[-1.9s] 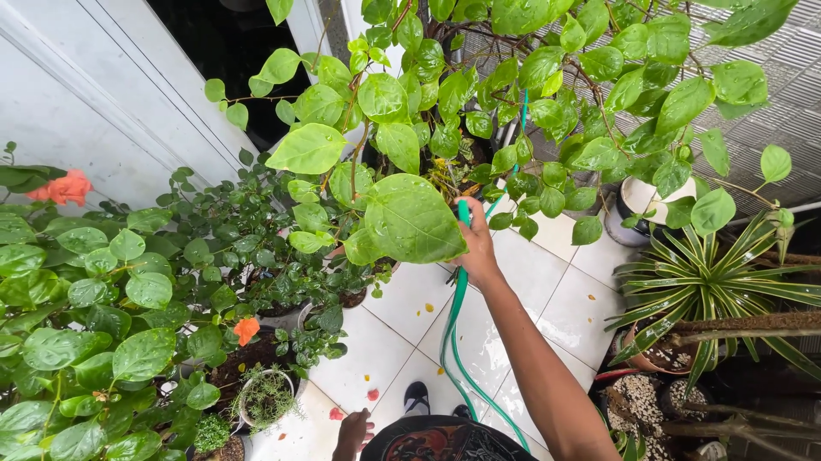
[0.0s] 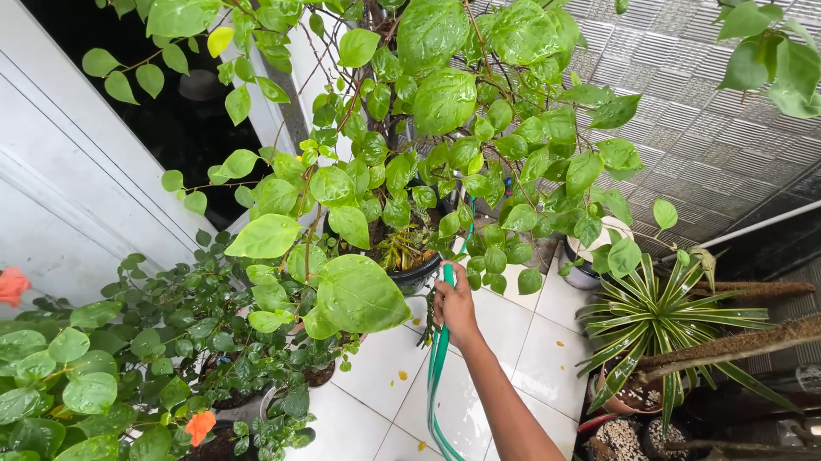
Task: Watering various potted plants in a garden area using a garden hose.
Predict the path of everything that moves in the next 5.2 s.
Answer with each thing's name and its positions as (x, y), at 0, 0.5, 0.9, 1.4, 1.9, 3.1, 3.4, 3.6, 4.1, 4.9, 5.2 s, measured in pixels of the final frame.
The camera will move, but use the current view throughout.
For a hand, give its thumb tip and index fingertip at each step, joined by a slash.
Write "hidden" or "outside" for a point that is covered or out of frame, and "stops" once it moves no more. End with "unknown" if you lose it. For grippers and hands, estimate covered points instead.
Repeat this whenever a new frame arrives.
green garden hose: (443, 338) (438, 343) (435, 344) (443, 349) (464, 346) (461, 341) (461, 339) (462, 335) (462, 334) (448, 330) (446, 333)
leafy branch with large light-green leaves: (314, 230) (314, 230) (314, 230) (314, 230) (307, 223) (235, 195) (252, 201) (271, 196) (305, 201) (293, 199) (295, 197)
right hand: (441, 283)/(439, 265) (428, 286)/(423, 267) (421, 282)/(418, 271) (434, 286)/(427, 273) (450, 290)/(448, 273) (443, 285)/(454, 282) (443, 283)/(454, 282) (446, 282)/(451, 277) (451, 281)/(447, 262) (435, 280)/(433, 260) (434, 279)/(434, 261)

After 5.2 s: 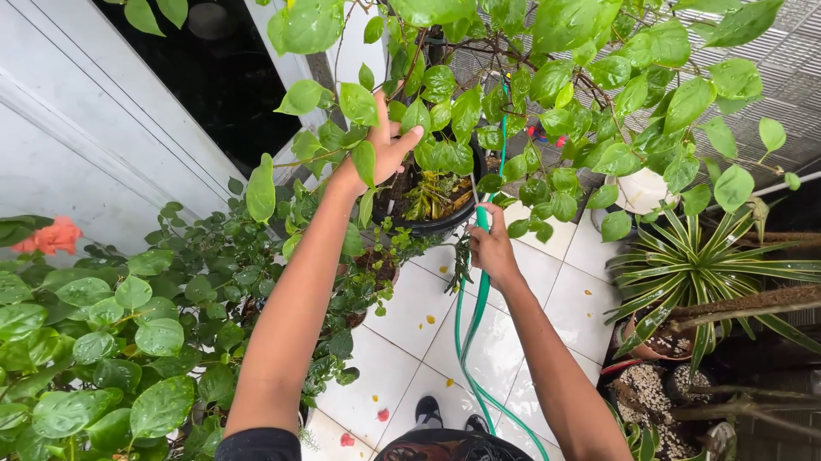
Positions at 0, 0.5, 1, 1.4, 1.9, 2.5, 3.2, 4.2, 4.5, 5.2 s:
green garden hose: (485, 282) (488, 288) (506, 295) (509, 292) (499, 295) (501, 293) (506, 298) (507, 294) (513, 300) (518, 296)
leafy branch with large light-green leaves: (331, 138) (325, 138) (332, 139) (338, 139) (332, 143) (343, 146) (348, 149) (376, 185) (343, 149) (380, 190)
left hand: (414, 131)/(373, 92) (412, 131)/(373, 92) (414, 131)/(374, 95) (423, 128)/(383, 93) (424, 130)/(376, 93) (433, 130)/(383, 95) (435, 135)/(386, 102) (420, 151)/(387, 88) (418, 185)/(424, 136) (376, 336)/(383, 329)
right hand: (473, 227)/(473, 208) (476, 236)/(475, 217) (492, 247)/(492, 233) (495, 243)/(496, 229) (481, 248)/(478, 232) (483, 243)/(477, 226) (488, 250)/(482, 232) (491, 249)/(484, 242) (494, 249)/(490, 236) (500, 246)/(508, 251)

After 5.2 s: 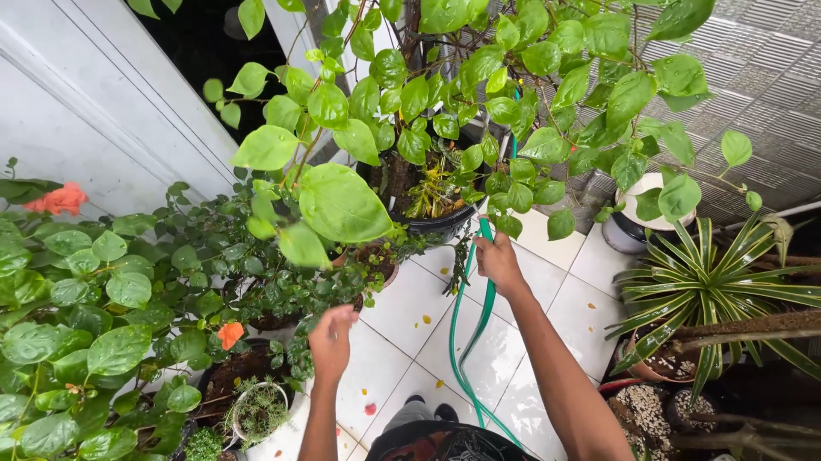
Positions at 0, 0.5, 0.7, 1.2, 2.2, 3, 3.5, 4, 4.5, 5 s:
green garden hose: (491, 289) (484, 288) (483, 284) (475, 298) (383, 371) (350, 391) (359, 390) (360, 384) (332, 369) (341, 362)
left hand: (347, 316)/(355, 311) (363, 445)/(365, 452) (364, 429)/(367, 432) (352, 435)/(352, 431) outside outside outside outside outside outside
right hand: (477, 239)/(484, 244) (469, 238)/(463, 221) (471, 233)/(481, 232) (466, 235)/(470, 240) (364, 320)/(361, 317) (320, 344)/(319, 342) (330, 342)/(328, 340) (334, 337)/(333, 335) (301, 311)/(300, 304) (312, 305)/(310, 298)

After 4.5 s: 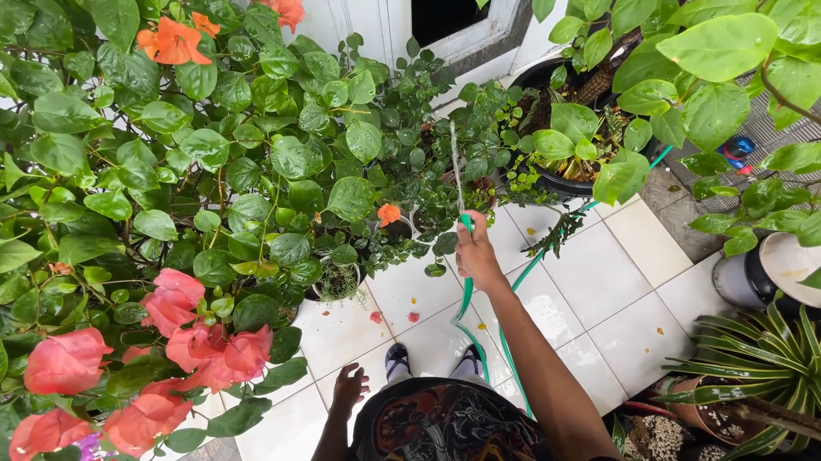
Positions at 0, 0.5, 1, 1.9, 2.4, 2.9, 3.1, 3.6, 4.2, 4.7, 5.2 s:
green garden hose: (468, 289) (478, 287) (480, 289) (475, 290) (469, 283) (458, 284) (451, 287) (442, 297) (438, 302) (444, 313) (469, 312)
right hand: (461, 224)/(459, 217) (473, 223)/(471, 214) (473, 222)/(470, 214) (470, 230)/(465, 221) (464, 225)/(458, 217) (440, 224)/(437, 214) (430, 228)/(426, 222) (416, 239)/(412, 238) (409, 247)/(404, 244) (418, 263)/(413, 259) (456, 259)/(453, 257)

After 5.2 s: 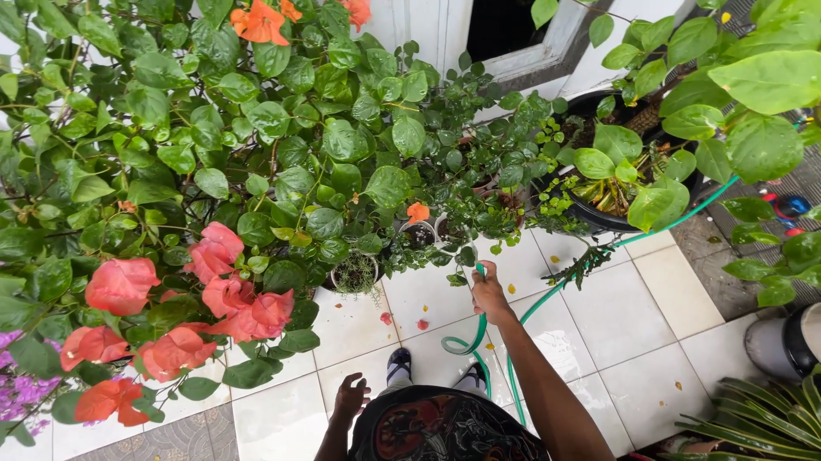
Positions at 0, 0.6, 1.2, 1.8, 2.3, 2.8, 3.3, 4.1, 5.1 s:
green garden hose: (482, 324) (503, 325) (505, 321) (500, 312) (499, 312) (502, 311) (506, 323) (510, 331) (503, 328)
left hand: (363, 378)/(363, 374) (372, 367)/(372, 364) stops
right hand: (477, 270)/(474, 268) (505, 271)/(502, 268) (510, 270)/(507, 266) (503, 254)/(501, 248) (502, 253)/(500, 246) (506, 251)/(503, 245) (513, 269)/(511, 265) (518, 273)/(514, 268) (511, 271)/(508, 265)

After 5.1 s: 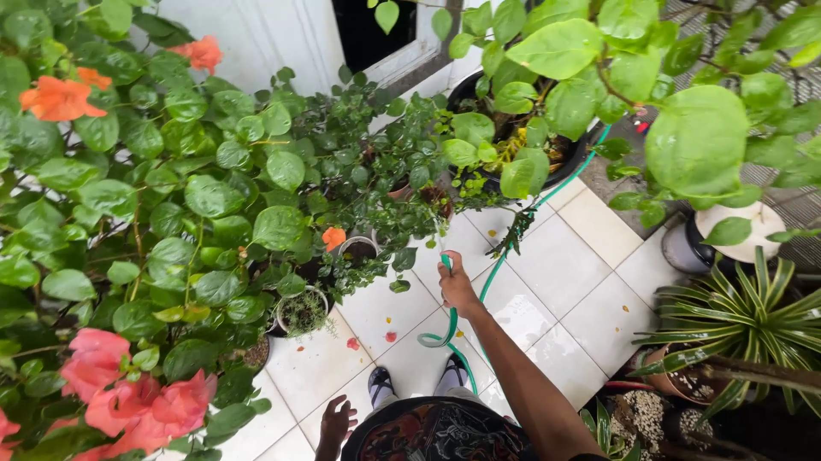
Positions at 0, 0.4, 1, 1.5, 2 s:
green garden hose: (453, 319) (458, 318) (442, 319) (321, 291) (245, 307)
left hand: (347, 400)/(349, 396) (346, 391)/(347, 387) (341, 405)/(342, 399) (336, 437)/(335, 430) (317, 448)/(318, 441)
right hand: (443, 263)/(439, 259) (449, 260)/(446, 255) (415, 265)/(414, 259) (243, 228)/(236, 196) (142, 236)/(134, 214)

